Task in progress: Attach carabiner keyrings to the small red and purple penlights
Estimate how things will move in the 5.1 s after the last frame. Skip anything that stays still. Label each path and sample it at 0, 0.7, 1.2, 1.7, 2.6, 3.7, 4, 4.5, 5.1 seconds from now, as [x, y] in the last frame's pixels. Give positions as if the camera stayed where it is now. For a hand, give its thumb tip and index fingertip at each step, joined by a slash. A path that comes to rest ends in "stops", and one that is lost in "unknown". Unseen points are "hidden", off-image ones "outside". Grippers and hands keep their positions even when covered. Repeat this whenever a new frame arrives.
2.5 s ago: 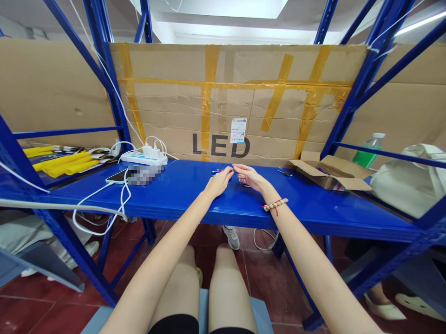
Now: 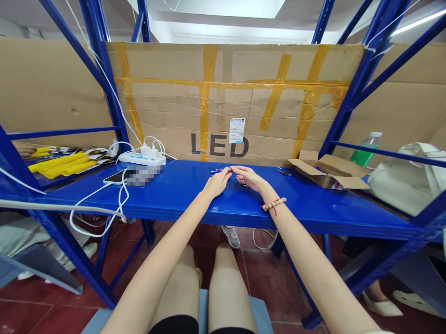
left hand: [231, 173]/[234, 171] [231, 173]/[234, 171] [230, 173]/[232, 172] [231, 173]/[233, 173] [232, 178]/[233, 177] [230, 176]/[235, 173] [229, 173]/[233, 173] [231, 176]/[234, 177] [230, 179]/[230, 180]
right hand: [232, 170]/[229, 168] [231, 169]/[229, 169] [231, 169]/[230, 171] [231, 169]/[230, 170] [230, 176]/[233, 179] [229, 173]/[232, 177] [232, 170]/[232, 170] [231, 176]/[232, 175] [230, 176]/[231, 177]

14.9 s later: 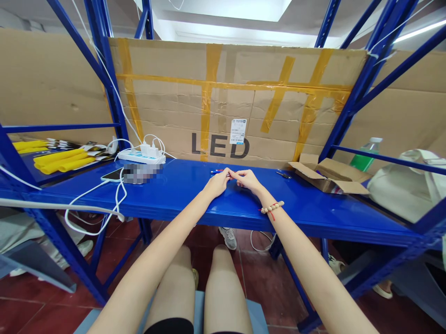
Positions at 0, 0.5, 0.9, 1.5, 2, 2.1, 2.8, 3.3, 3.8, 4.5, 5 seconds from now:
right hand: [229, 172]/[232, 181] [230, 175]/[230, 174] [230, 174]/[231, 175] [230, 174]/[233, 176] [230, 176]/[233, 179] [230, 177]/[234, 180] [229, 176]/[233, 184] [230, 170]/[234, 180] [233, 170]/[231, 169] [232, 172]/[231, 172] [232, 179]/[233, 180]

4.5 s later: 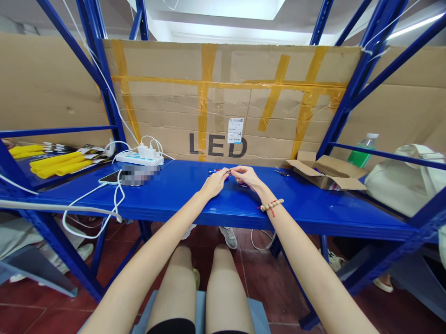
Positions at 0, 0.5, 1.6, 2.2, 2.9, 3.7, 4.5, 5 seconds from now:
left hand: [228, 174]/[233, 172] [229, 179]/[230, 180] [228, 176]/[232, 175] [230, 176]/[233, 174] [229, 176]/[232, 178] [230, 181]/[232, 182] [226, 173]/[230, 172] [227, 176]/[231, 175]
right hand: [230, 172]/[229, 171] [229, 179]/[231, 179] [228, 173]/[230, 176] [230, 171]/[233, 177] [229, 173]/[234, 179] [230, 175]/[235, 186] [227, 173]/[229, 171] [227, 174]/[228, 174]

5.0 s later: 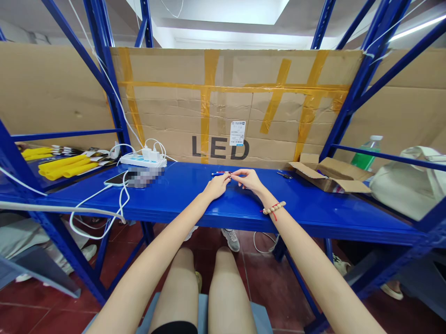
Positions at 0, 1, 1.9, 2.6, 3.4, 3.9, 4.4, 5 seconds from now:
right hand: [230, 176]/[231, 176] [230, 181]/[233, 184] [230, 178]/[233, 180] [234, 175]/[232, 173] [234, 178]/[235, 179] [231, 176]/[237, 183] [232, 176]/[236, 185] [229, 175]/[231, 178]

